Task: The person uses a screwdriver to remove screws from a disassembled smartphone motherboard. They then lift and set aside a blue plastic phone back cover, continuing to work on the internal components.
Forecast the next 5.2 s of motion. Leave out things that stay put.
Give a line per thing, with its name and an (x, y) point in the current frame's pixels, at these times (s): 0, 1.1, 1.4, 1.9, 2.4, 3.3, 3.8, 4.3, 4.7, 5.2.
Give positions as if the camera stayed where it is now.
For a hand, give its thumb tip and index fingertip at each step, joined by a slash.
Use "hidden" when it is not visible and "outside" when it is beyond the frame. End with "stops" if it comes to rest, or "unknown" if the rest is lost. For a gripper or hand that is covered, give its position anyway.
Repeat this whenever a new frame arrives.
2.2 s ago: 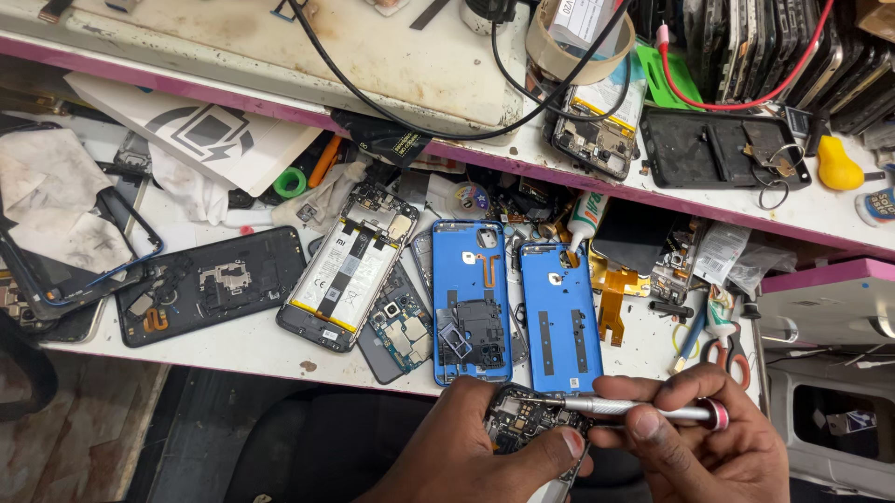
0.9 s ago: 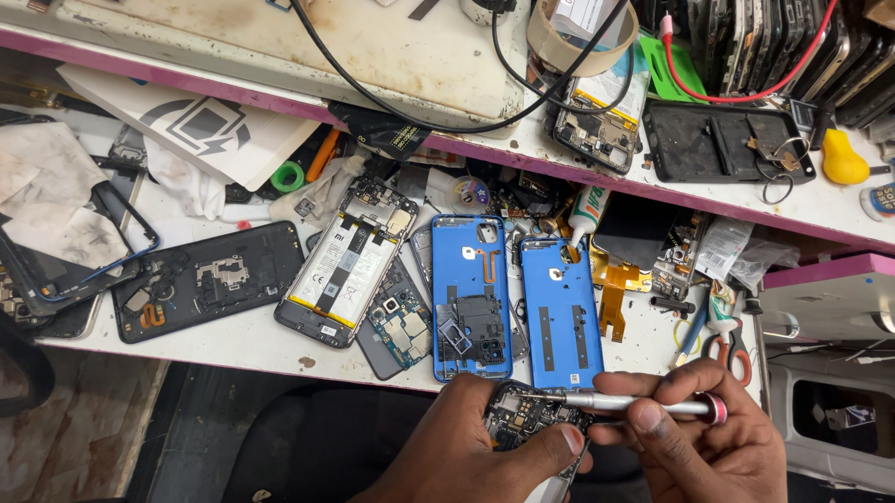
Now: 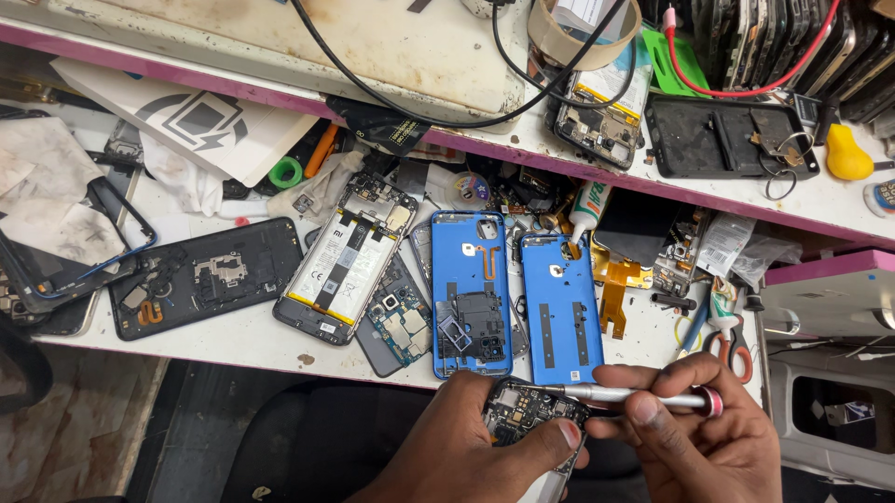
silver precision screwdriver with red cap: (629, 395) (598, 381) (596, 380) (596, 381) (596, 382) (635, 438) (630, 454) (633, 438) (640, 446) (632, 437)
opened smartphone with exposed motherboard: (531, 444) (526, 450) (525, 451) (525, 451) (525, 452) (513, 426) (517, 428) stops
left hand: (573, 431)/(567, 373) (563, 428)/(574, 393) (563, 427)/(577, 392) (560, 426)/(566, 385) (557, 427)/(557, 372) (530, 432)/(516, 403) (534, 438)/(502, 426) (536, 437)/(521, 404) (547, 446)/(517, 389) (537, 453)/(513, 411)
right hand: (646, 399)/(656, 395) (624, 387)/(628, 372) (622, 384)/(628, 372) (622, 383)/(628, 373) (623, 383)/(628, 373) (626, 436)/(659, 436) (601, 438)/(641, 433) (592, 462)/(643, 426) (599, 449)/(645, 431) (592, 419)/(644, 409)

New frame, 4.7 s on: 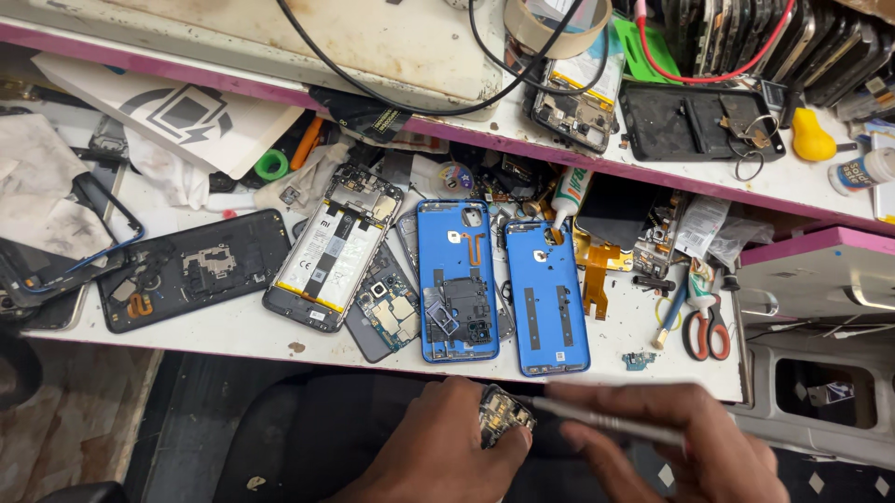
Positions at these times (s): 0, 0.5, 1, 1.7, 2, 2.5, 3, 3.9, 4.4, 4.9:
silver precision screwdriver with red cap: (613, 423) (606, 416) (608, 433) (613, 410) (641, 309) (600, 292) (635, 301) (577, 388) (578, 382) (580, 379)
left hand: (526, 429)/(496, 377) (516, 437)/(493, 398) (534, 429)/(508, 373) (526, 443)/(512, 399) (529, 425)/(508, 384) (526, 428)/(507, 389) (523, 413)/(516, 376) (536, 427)/(530, 358) (528, 451)/(548, 379) (531, 438)/(539, 359)
right hand: (573, 428)/(616, 408) (568, 400)/(616, 388) (566, 430)/(605, 411) (598, 402)/(632, 405) (640, 314)/(636, 303) (608, 310)/(595, 299) (668, 316)/(653, 298) (612, 386)/(600, 376) (616, 379)/(604, 371) (618, 378)/(604, 365)

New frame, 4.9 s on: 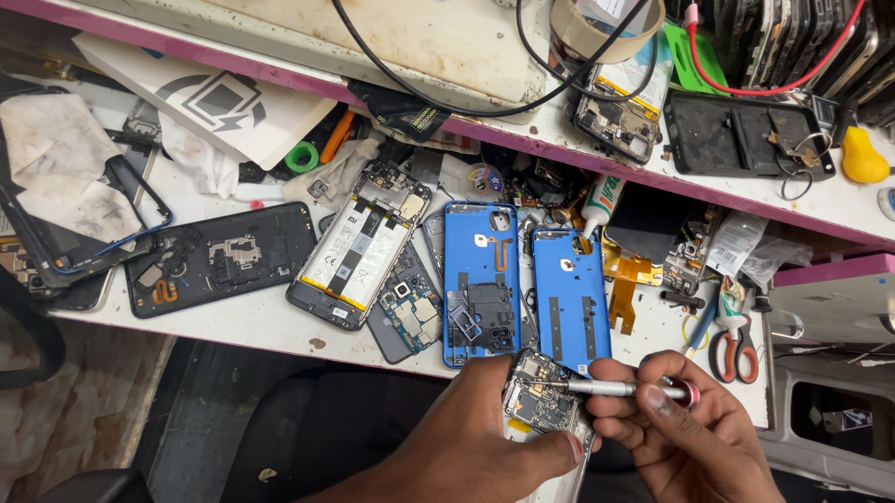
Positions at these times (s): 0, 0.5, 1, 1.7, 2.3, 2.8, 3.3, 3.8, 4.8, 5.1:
silver precision screwdriver with red cap: (615, 388) (610, 387) (607, 387) (608, 388) (640, 402) (672, 418) (671, 415) (704, 461) (634, 483) (641, 481)
opened smartphone with exposed motherboard: (544, 422) (537, 421) (537, 421) (539, 421) (567, 446) (593, 455) (590, 453) (584, 438) (587, 409) (586, 410)
left hand: (575, 447)/(583, 367) (569, 449)/(580, 362) (571, 449)/(581, 379) (568, 440)/(588, 381) (547, 456)/(549, 442) (564, 481)/(563, 453) (566, 470)/(566, 446) (556, 452)/(563, 428) (563, 418)/(583, 367) (564, 412)/(575, 361)
right hand: (657, 390)/(642, 376) (650, 389)/(636, 373) (644, 388)/(630, 372) (644, 387)/(630, 373) (684, 397)/(664, 374) (724, 409)/(711, 393) (719, 406)/(711, 389) (727, 455)/(748, 442) (671, 486)/(665, 467) (675, 483)/(669, 463)

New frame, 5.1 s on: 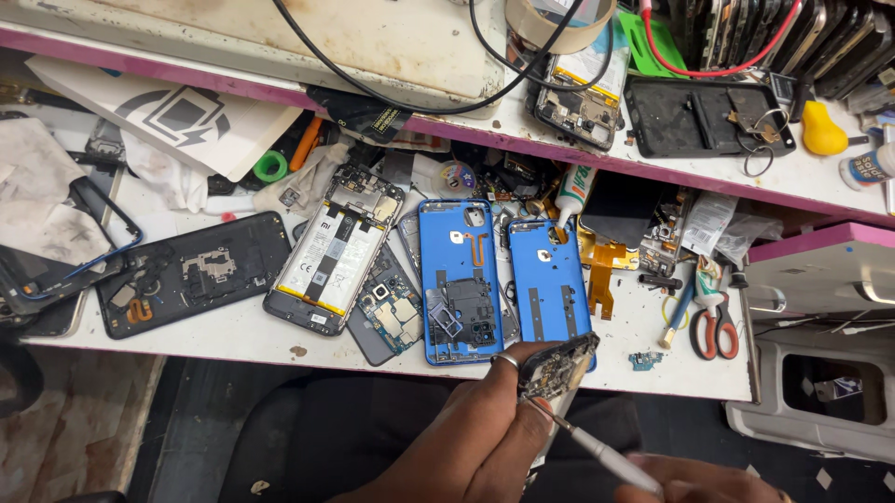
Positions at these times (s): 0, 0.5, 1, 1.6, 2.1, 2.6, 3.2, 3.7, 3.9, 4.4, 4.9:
silver precision screwdriver with red cap: (622, 467) (616, 456) (619, 447) (612, 450) (605, 446) (659, 417) (603, 293) (605, 291) (607, 290) (637, 365) (614, 398)
opened smartphone with exposed motherboard: (552, 401) (522, 394) (518, 396) (520, 402) (513, 397) (510, 405) (510, 416) (507, 413) (504, 405) (505, 390) (506, 383)
left hand: (530, 404)/(542, 354) (521, 398)/(514, 351) (516, 415)/(487, 365) (515, 414)/(489, 371) (503, 409)/(482, 367) (499, 414)/(492, 386) (507, 399)/(516, 391) (498, 386)/(508, 376) (499, 374)/(499, 375) (503, 365)/(504, 372) (503, 374)/(488, 384)
right hand: (655, 466)/(648, 446) (599, 470)/(620, 419) (578, 428)/(628, 408) (567, 445)/(638, 395) (564, 426)/(624, 403) (623, 386)/(673, 394) (616, 310)/(607, 301) (619, 306)/(610, 297) (622, 304)/(613, 295) (671, 367)/(663, 363) (636, 398)/(642, 388)

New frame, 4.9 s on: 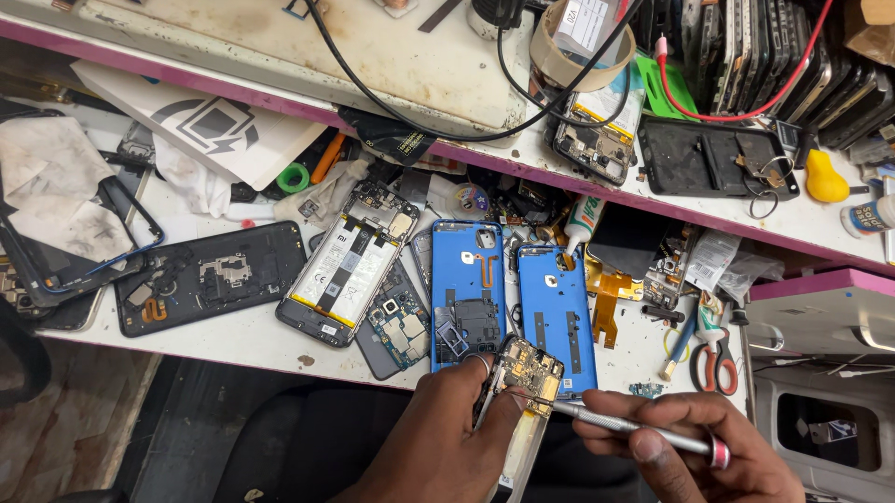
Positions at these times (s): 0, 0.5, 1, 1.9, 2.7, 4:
left hand: (521, 396)/(504, 405) (519, 402)/(498, 415) (519, 402)/(501, 416) (521, 401)/(500, 409) (522, 403)/(502, 399) (521, 404)/(499, 387)
right hand: (648, 429)/(655, 419) (646, 425)/(649, 415) (640, 422)/(634, 411) (637, 419)/(636, 411) (639, 421)/(638, 411) (643, 423)/(644, 416)

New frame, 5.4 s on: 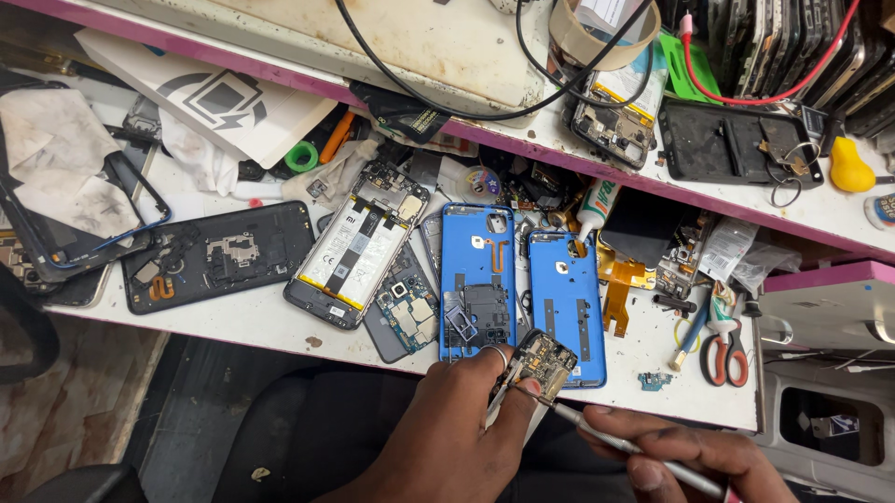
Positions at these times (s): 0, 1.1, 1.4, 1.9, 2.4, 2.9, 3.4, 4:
silver precision screwdriver with red cap: (632, 450) (604, 459) (603, 459) (613, 458) (612, 436) (615, 447) (616, 451) (618, 438)
left hand: (529, 394)/(505, 367) (535, 391)/(519, 398) (533, 397)/(517, 401) (528, 399)/(511, 406) (518, 393)/(496, 386) (532, 383)/(506, 371) (523, 394)/(503, 394) (533, 385)/(500, 357)
right hand: (649, 447)/(655, 437) (610, 472)/(630, 449) (590, 453)/(631, 441) (580, 452)/(638, 420) (589, 425)/(629, 405) (575, 436)/(628, 425) (574, 426)/(624, 434) (586, 427)/(629, 440)

